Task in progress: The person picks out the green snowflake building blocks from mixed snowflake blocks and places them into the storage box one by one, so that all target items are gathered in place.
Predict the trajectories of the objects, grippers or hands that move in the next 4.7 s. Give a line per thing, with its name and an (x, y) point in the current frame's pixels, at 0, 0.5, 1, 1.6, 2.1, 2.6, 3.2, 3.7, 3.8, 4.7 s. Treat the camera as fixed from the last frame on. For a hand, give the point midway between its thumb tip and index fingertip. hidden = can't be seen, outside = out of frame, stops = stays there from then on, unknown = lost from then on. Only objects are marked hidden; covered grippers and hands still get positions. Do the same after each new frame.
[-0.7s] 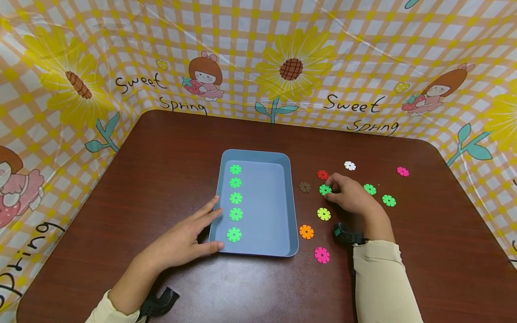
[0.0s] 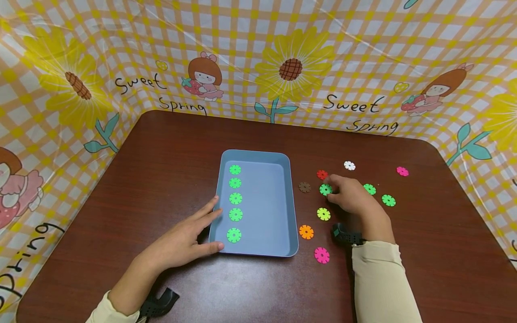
green snowflake block: (326, 189) (324, 185) (312, 177) (288, 165) (266, 165) (255, 167) (250, 171) stops
right hand: (337, 190) (336, 187) (325, 178) (300, 166) (279, 166) (268, 167) (262, 170) (263, 169) (263, 169) (285, 162)

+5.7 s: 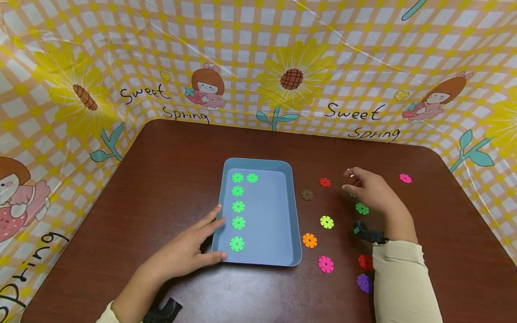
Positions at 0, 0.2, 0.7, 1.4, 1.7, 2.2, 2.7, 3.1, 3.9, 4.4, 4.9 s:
green snowflake block: (353, 191) (353, 191) (353, 191) (352, 189) (350, 189) (350, 189) (347, 185) (340, 182) (319, 181) (298, 176) (277, 176)
right hand: (354, 182) (363, 186) (364, 190) (362, 190) (360, 190) (359, 191) (357, 187) (351, 185) (330, 182) (310, 178) (291, 177)

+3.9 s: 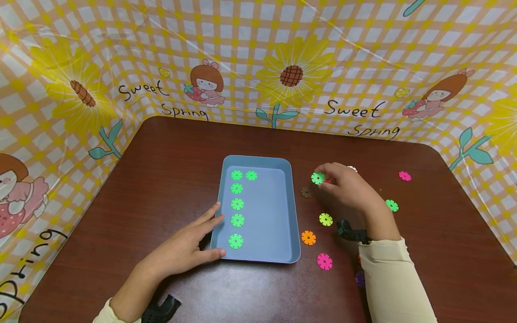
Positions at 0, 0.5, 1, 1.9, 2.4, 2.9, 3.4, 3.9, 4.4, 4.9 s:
green snowflake block: (318, 179) (297, 174) (277, 174) (255, 182) (253, 187) stops
right hand: (329, 180) (310, 176) (290, 175) (268, 183) (266, 187) (266, 188) (266, 188) (266, 188) (267, 187) (283, 179)

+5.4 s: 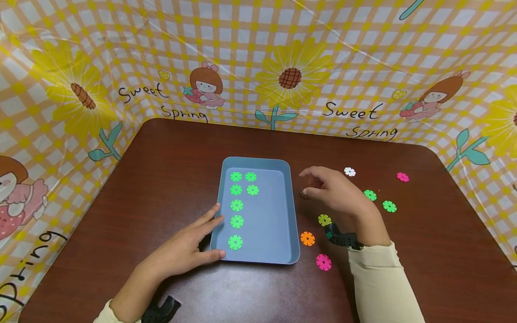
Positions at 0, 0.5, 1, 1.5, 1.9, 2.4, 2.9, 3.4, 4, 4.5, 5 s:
right hand: (315, 184) (351, 196) (372, 206) (372, 209) (372, 209) (372, 207) (370, 207) stops

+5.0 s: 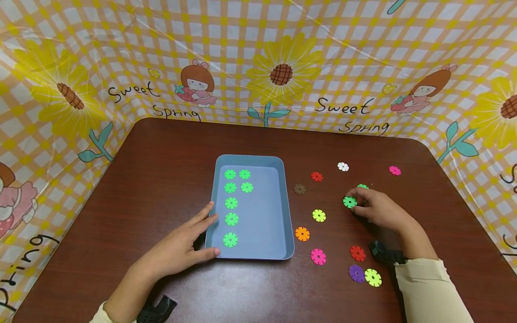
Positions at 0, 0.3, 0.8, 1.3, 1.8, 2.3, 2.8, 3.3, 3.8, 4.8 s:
green snowflake block: (350, 202) (349, 201) (345, 197) (335, 196) (320, 200) (309, 195) (287, 185) (262, 184) (248, 189) (248, 203)
right hand: (361, 203) (359, 201) (355, 198) (345, 197) (333, 203) (322, 198) (300, 189) (275, 186) (263, 191) (262, 204)

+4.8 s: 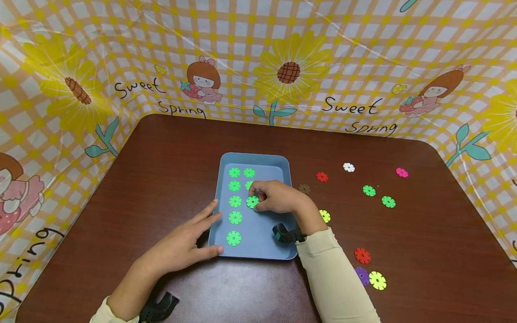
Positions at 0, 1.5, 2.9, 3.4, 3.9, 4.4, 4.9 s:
right hand: (267, 204) (267, 197) (370, 184) (382, 188) (380, 193) stops

